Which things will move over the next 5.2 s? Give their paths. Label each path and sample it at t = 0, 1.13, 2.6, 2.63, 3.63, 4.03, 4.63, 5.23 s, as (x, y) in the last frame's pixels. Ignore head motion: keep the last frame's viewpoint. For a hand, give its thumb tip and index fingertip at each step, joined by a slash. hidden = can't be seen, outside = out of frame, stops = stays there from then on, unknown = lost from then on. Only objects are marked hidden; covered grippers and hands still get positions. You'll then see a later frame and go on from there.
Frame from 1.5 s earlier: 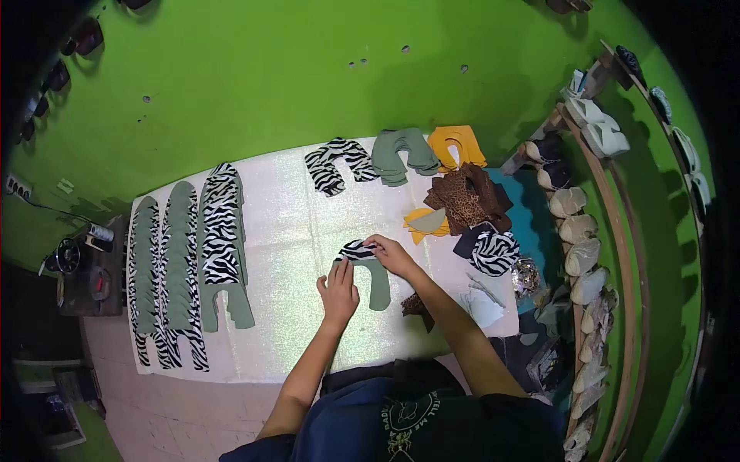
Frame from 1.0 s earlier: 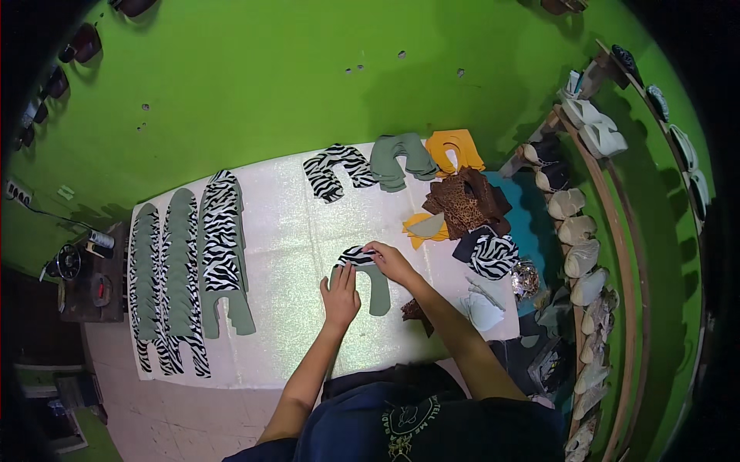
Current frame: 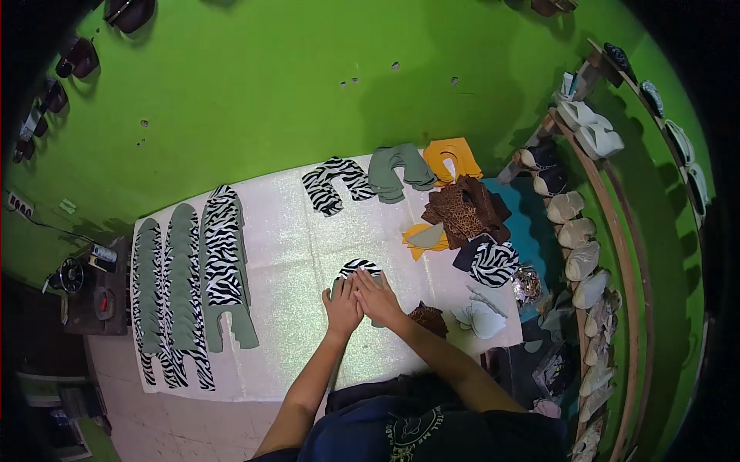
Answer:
green U-shaped fabric piece: (377, 320) (377, 320) (377, 320) (377, 320) (362, 278) (362, 279) (349, 307) (323, 366)
zebra-print toe cap piece: (360, 267) (359, 266) (359, 266) (359, 266) (359, 267) (360, 267) (346, 294) (317, 361)
left hand: (357, 296)/(355, 278) (355, 298)/(353, 279) (351, 292)/(345, 270) (351, 293)/(345, 271) (349, 290)/(344, 270) (344, 274)/(333, 267) (324, 302)/(324, 301) (297, 366)/(297, 364)
right hand: (355, 293)/(355, 275) (352, 283)/(353, 264) (363, 284)/(370, 264) (364, 285)/(371, 266) (373, 284)/(376, 268) (379, 270)/(385, 260) (367, 296)/(371, 294) (345, 351)/(340, 345)

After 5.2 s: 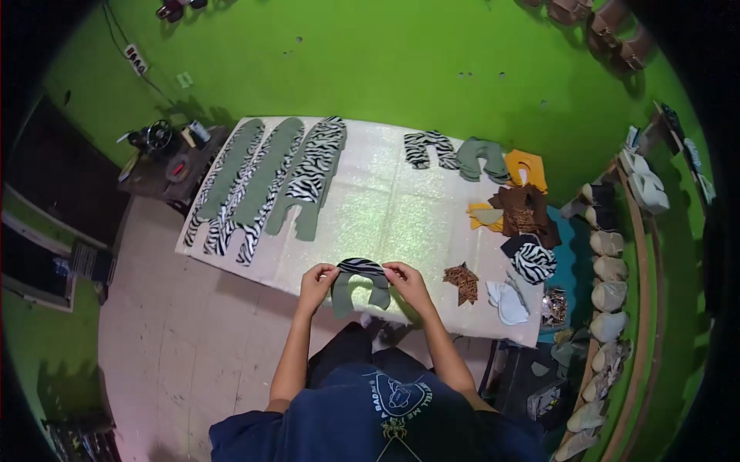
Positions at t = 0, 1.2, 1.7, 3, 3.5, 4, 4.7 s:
green U-shaped fabric piece: (361, 278) (290, 240) (302, 222) (308, 216) (305, 217) (301, 215) (298, 214)
zebra-print toe cap piece: (361, 266) (290, 226) (304, 210) (309, 204) (306, 205) (300, 204) (299, 204)
left hand: (337, 271)/(337, 271) (277, 232)/(279, 233) (292, 213)/(293, 213) (296, 209)/(296, 207) (293, 211)/(291, 207) (291, 225)/(291, 212) (281, 245)/(283, 236)
right hand: (386, 272)/(383, 268) (309, 234)/(312, 237) (322, 216)/(323, 221) (328, 220)/(334, 213) (325, 221)/(331, 214) (316, 230)/(326, 218) (313, 256)/(319, 243)

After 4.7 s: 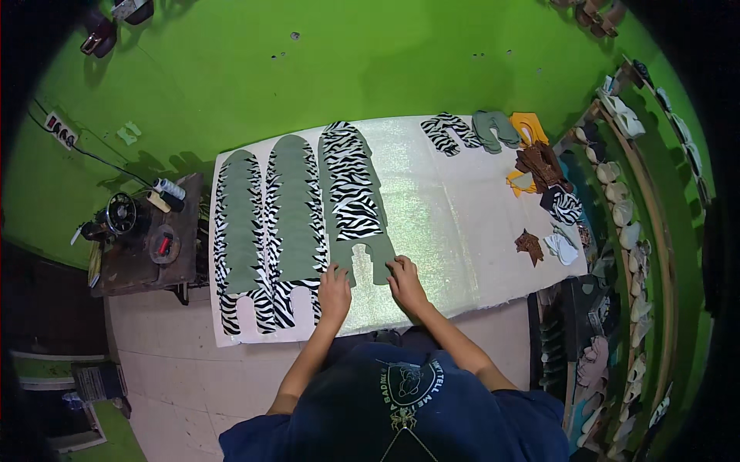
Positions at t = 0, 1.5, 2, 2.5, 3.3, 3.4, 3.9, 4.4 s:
green U-shaped fabric piece: (493, 119) (493, 119) (493, 119) (488, 120) (483, 123) (482, 123) (489, 131) (509, 147)
left hand: (347, 282)/(345, 271) (483, 190)/(485, 181) (472, 146)/(472, 142) (466, 142)/(469, 120) (462, 143)/(472, 119) (464, 142)/(474, 120) (472, 136)/(476, 128) (491, 149)/(494, 143)
right hand: (390, 279)/(390, 263) (507, 202)/(507, 193) (506, 159)/(502, 152) (494, 141)/(488, 131) (486, 143)/(480, 124) (485, 142)/(481, 128) (492, 143)/(490, 132) (516, 154)/(515, 144)

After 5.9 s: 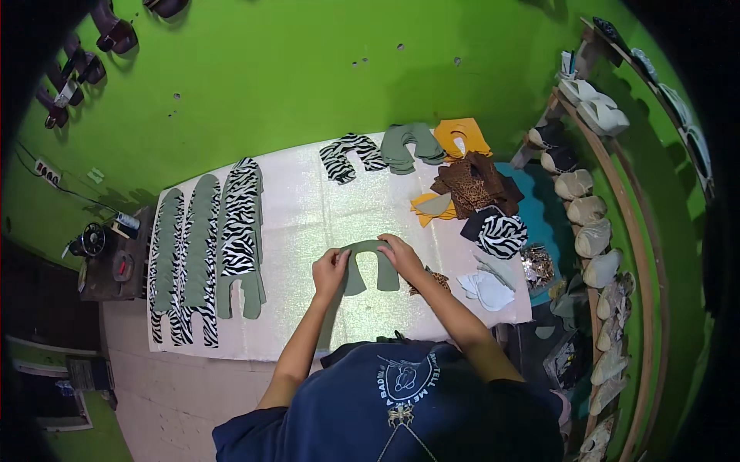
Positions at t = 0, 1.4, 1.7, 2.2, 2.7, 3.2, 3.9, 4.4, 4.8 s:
left hand: (347, 252)/(341, 254) (445, 252)/(447, 241) (466, 249)/(469, 240) (471, 246)/(474, 235) (470, 243)/(470, 235) (469, 244)/(468, 237) (476, 238)/(476, 231) (476, 248)/(485, 236) (487, 246)/(489, 237)
right hand: (380, 248)/(381, 238) (457, 252)/(460, 247) (480, 256)/(485, 251) (474, 249)/(487, 236) (473, 250)/(486, 238) (471, 246)/(484, 240) (477, 245)/(483, 242) (494, 241)/(492, 244) (508, 241)/(506, 244)

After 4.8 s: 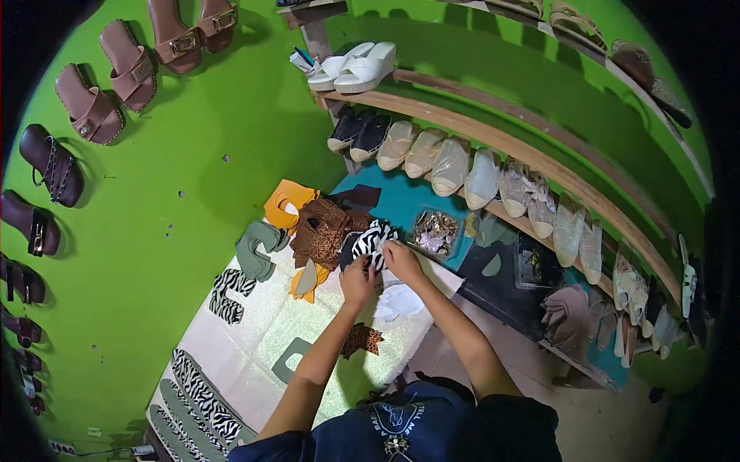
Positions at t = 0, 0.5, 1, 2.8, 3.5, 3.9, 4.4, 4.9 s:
zebra-print toe cap piece: (380, 248) (398, 233) (375, 252) (281, 337) (285, 345) stops
left hand: (373, 266)/(369, 257) (363, 262)/(357, 255) (361, 271)/(350, 251) (279, 364)/(269, 361) (277, 366)/(272, 365) (282, 370)/(273, 366) (287, 371)/(276, 363) (295, 367)/(286, 354)
right hand: (383, 247)/(386, 249) (405, 230)/(406, 229) (390, 257)/(383, 254) (294, 326)/(289, 327) (296, 332)/(291, 332) stops

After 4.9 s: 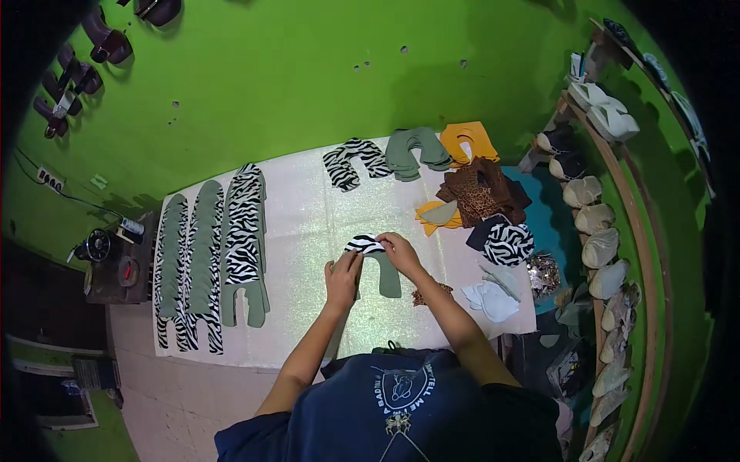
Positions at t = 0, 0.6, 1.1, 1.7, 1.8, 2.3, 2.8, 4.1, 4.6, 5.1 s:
right hand: (384, 242)/(379, 239) (383, 242)/(379, 240) (383, 247)/(377, 240) (383, 252)/(380, 240) (383, 252)/(380, 240) (384, 251)/(381, 238) (377, 255)/(376, 240) (372, 266)/(378, 248) (373, 269)/(378, 247) (358, 266)/(365, 240)

